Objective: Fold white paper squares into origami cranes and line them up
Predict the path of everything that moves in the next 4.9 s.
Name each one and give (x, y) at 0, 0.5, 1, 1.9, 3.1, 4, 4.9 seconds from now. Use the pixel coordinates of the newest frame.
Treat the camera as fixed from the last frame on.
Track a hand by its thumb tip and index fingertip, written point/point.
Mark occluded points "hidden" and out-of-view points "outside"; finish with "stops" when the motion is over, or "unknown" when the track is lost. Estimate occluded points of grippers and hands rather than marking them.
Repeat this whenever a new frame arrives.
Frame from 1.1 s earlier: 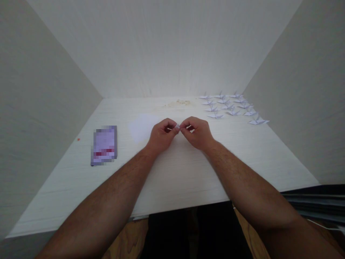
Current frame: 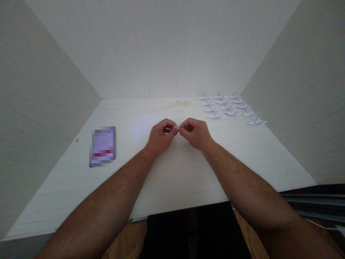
right hand: (180, 129)/(181, 131) (178, 129)/(179, 132) (177, 128)/(178, 131) (178, 128)/(180, 132) (177, 125)/(179, 127) (180, 125)/(183, 129) (182, 124)/(186, 122)

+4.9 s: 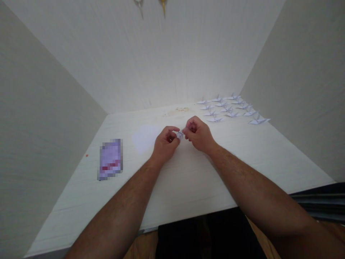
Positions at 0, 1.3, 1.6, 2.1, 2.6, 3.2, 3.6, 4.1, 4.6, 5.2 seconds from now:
left hand: (179, 140)/(178, 131) (177, 133)/(175, 133) (181, 134)/(176, 133) (181, 137)/(179, 134) (180, 136)/(177, 133) (181, 138)/(177, 134) (181, 139)/(176, 129) (182, 135)/(179, 137) (177, 133)/(176, 135) (177, 136)/(173, 138)
right hand: (183, 131)/(186, 129) (182, 132)/(183, 133) (181, 132)/(182, 134) (181, 133)/(183, 136) (182, 132)/(184, 134) (179, 136)/(184, 138) (182, 135)/(183, 137) (181, 134)/(182, 135) (181, 135)/(183, 138) (180, 138)/(183, 140)

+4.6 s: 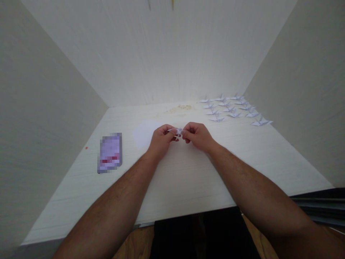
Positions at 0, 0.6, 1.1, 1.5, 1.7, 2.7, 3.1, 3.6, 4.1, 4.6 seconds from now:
white origami paper crane: (179, 133) (179, 135) (179, 135) (182, 130) (182, 129) (179, 125) (180, 132) (180, 134) (179, 133) (180, 136)
left hand: (178, 130)/(176, 132) (178, 132)/(174, 134) (175, 133)/(174, 137) (177, 131)/(176, 134) (178, 131)/(177, 129) (161, 118)/(172, 126) (179, 130)/(175, 133) (176, 131)/(173, 137) (173, 132)/(172, 139) (172, 139)/(173, 144)
right hand: (182, 132)/(184, 135) (181, 135)/(184, 137) (183, 135)/(185, 138) (187, 128)/(186, 130) (188, 126)/(188, 126) (187, 124)/(186, 122) (181, 130)/(184, 135) (183, 131)/(185, 138) (187, 131)/(187, 139) (191, 136)/(188, 145)

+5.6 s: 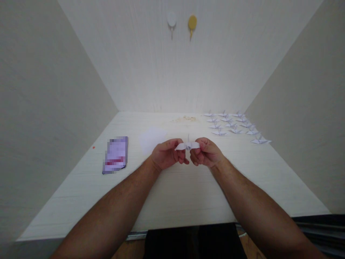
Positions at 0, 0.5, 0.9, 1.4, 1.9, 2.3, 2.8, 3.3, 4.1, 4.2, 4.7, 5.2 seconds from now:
white origami paper crane: (188, 145) (189, 143) (189, 139) (188, 140) (189, 135) (188, 136) (187, 136) (185, 138) (187, 139) (187, 139) (186, 142) (186, 142)
left hand: (176, 142)/(180, 149) (177, 141)/(177, 151) (177, 133)/(174, 149) (177, 134)/(180, 140) (180, 136)/(177, 132) (180, 136)/(178, 136) (177, 136)/(176, 135) (175, 136)/(175, 134) (178, 138)/(175, 142) (178, 139)/(174, 141) (174, 133)/(176, 143) (184, 141)/(180, 144)
right hand: (201, 144)/(199, 152) (201, 142)/(200, 150) (198, 140)/(199, 146) (197, 141)/(198, 146) (198, 137)/(199, 141) (197, 136)/(198, 141) (197, 138)/(197, 142) (194, 140)/(193, 146) (195, 141)/(196, 146) (195, 141)/(196, 146) (196, 144)/(197, 150) (191, 141)/(193, 144)

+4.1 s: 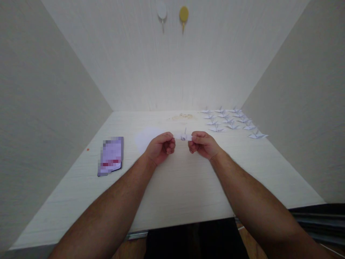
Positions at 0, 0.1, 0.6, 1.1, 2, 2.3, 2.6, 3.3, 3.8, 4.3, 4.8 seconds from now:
white origami paper crane: (184, 137) (184, 137) (183, 139) (183, 140) (183, 144) (184, 144) (184, 144) (183, 144) (182, 139) (184, 144) (186, 143)
left hand: (174, 136)/(171, 141) (174, 137)/(171, 140) (170, 131)/(172, 141) (181, 138)/(177, 142) (185, 143)/(180, 143) (185, 142)/(180, 143) (185, 142)/(180, 144) (185, 142)/(180, 144) (180, 137)/(177, 139) (178, 141)/(177, 145) (178, 142)/(176, 147)
right hand: (192, 138)/(193, 143) (192, 138)/(193, 143) (193, 141)/(194, 147) (188, 138)/(190, 141) (185, 142)/(185, 140) (185, 141)/(185, 141) (184, 141)/(185, 139) (184, 141)/(185, 140) (185, 138)/(188, 142) (192, 142)/(192, 146) (194, 140)/(195, 146)

